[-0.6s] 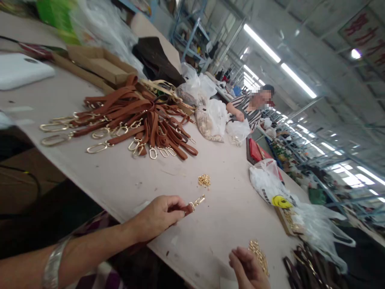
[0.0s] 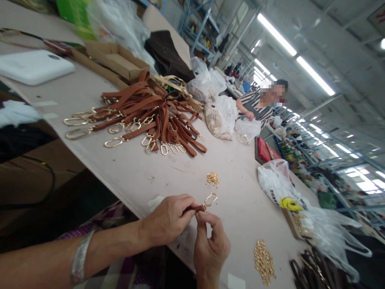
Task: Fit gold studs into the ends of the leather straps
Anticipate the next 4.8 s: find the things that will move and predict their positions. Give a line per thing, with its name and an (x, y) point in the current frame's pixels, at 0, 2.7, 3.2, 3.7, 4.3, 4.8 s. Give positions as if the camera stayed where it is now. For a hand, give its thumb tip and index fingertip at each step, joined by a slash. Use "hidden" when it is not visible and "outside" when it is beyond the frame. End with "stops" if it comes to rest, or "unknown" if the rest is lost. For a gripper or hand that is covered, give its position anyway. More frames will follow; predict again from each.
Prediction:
brown leather strap with gold clasp: hidden hidden (185, 163) (193, 172) (190, 176) (192, 177)

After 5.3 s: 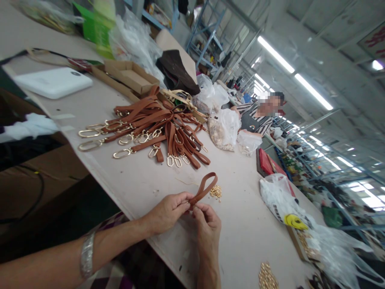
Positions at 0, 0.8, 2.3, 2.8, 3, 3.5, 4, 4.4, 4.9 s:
brown leather strap with gold clasp: (199, 195) (204, 200) hidden hidden hidden (200, 204) (203, 207) (206, 210) (206, 213)
small gold stud: hidden hidden hidden hidden hidden hidden (240, 257) (236, 255) (196, 223)
left hand: (192, 206)/(201, 201) (193, 214)/(200, 208) unknown

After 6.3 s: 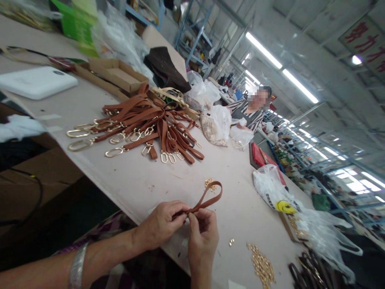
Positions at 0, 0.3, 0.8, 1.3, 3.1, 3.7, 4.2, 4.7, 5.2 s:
brown leather strap with gold clasp: (200, 204) (199, 202) (201, 205) (200, 203) (202, 212) hidden hidden hidden hidden
brown leather strap with gold clasp: (137, 144) (137, 144) (137, 144) (137, 144) (137, 144) (137, 144) (137, 143) (152, 153) (176, 181)
left hand: (185, 216)/(193, 216) (190, 216)/(196, 218) (188, 217)/(194, 220) (186, 216)/(196, 214) (188, 217)/(187, 223) (165, 166)/(169, 160) (132, 145)/(123, 145) (147, 161)/(140, 158) (172, 196)/(174, 192)
right hand: (194, 214)/(196, 213) (195, 215)/(192, 213) (193, 219)/(191, 217) (193, 218)/(191, 215) (190, 218)/(184, 215) unknown

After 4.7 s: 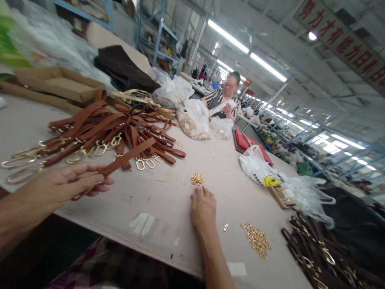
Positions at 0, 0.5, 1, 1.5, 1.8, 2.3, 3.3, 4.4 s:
brown leather strap with gold clasp: (117, 164) (149, 187) (168, 194) (175, 204) (185, 213) (180, 203) (185, 208) hidden
left hand: (109, 174)/(105, 172) (145, 203)/(150, 199) (162, 211)/(171, 203) (165, 221)/(175, 209) (171, 232)/(181, 221) (170, 214)/(175, 217) (168, 228)/(177, 225) (175, 238)/(172, 239)
right hand: (195, 196)/(196, 188) (203, 187)/(200, 187) (166, 211)/(165, 211) (169, 220)/(168, 220) (176, 226)/(180, 225) (230, 225)/(226, 219) (181, 227)/(179, 226) unknown

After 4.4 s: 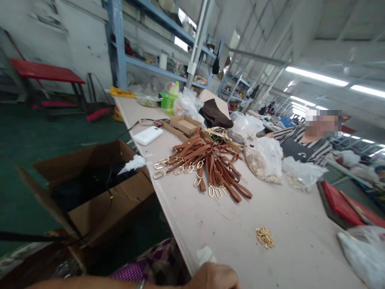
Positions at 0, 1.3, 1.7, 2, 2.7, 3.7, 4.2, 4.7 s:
brown leather strap with gold clasp: (173, 168) (178, 173) (190, 185) (211, 198) (264, 227) (273, 266) (260, 248) (265, 262)
left hand: outside (174, 176)/(173, 180) (187, 192)/(191, 192) (207, 206)/(210, 208) (260, 238)/(264, 237) (258, 277)/(264, 277) (255, 255)/(251, 255) (259, 279)/(257, 272)

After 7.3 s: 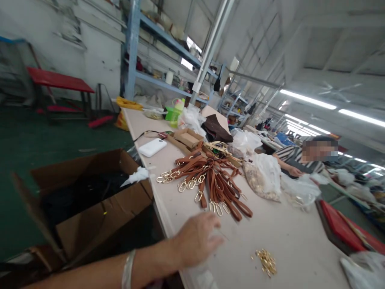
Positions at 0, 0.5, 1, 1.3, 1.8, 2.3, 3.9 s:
brown leather strap with gold clasp: hidden hidden (216, 205) (224, 222) (255, 264) (263, 282) (262, 280)

